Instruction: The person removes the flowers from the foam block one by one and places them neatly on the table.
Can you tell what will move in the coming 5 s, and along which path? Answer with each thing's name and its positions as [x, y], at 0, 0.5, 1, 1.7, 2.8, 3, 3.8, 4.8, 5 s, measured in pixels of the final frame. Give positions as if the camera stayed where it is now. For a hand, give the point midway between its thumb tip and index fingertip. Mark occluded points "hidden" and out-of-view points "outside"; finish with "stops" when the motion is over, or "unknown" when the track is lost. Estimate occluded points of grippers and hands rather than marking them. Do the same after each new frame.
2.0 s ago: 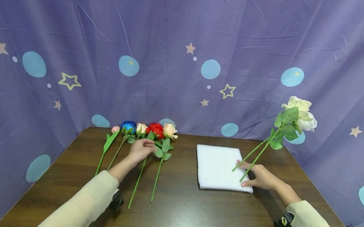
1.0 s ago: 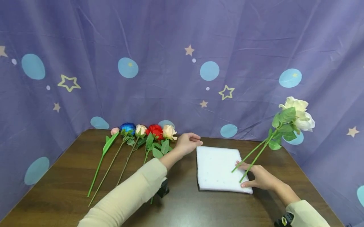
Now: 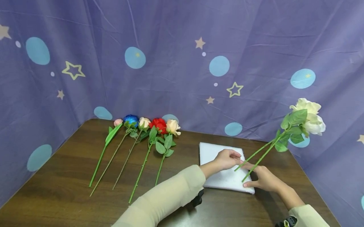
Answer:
small white rose: [279, 138] [280, 138] [276, 142] [221, 111] [217, 115] [213, 117] [194, 129] [178, 148] [176, 149]
left hand: [238, 160] [243, 164] [242, 166] [235, 149] [212, 152] [206, 153] [185, 161] [169, 175] [167, 176]

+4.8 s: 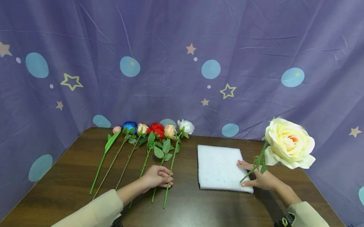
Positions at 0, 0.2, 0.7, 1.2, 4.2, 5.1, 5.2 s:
large cream-yellow rose: [268, 151] [268, 151] [268, 151] [268, 151] [254, 164] [246, 137] [242, 136]
left hand: [168, 178] [166, 179] [163, 174] [174, 160] [244, 170] [234, 158] [229, 159]

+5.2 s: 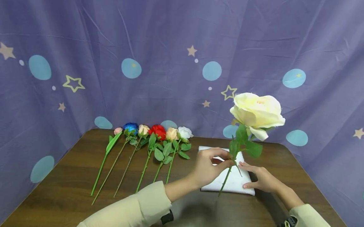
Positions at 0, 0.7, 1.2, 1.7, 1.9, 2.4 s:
large cream-yellow rose: [243, 138] [209, 143] [196, 156] [188, 163] [189, 165] [188, 167]
left hand: [230, 161] [204, 159] [191, 161] [185, 162] [185, 165] [180, 164]

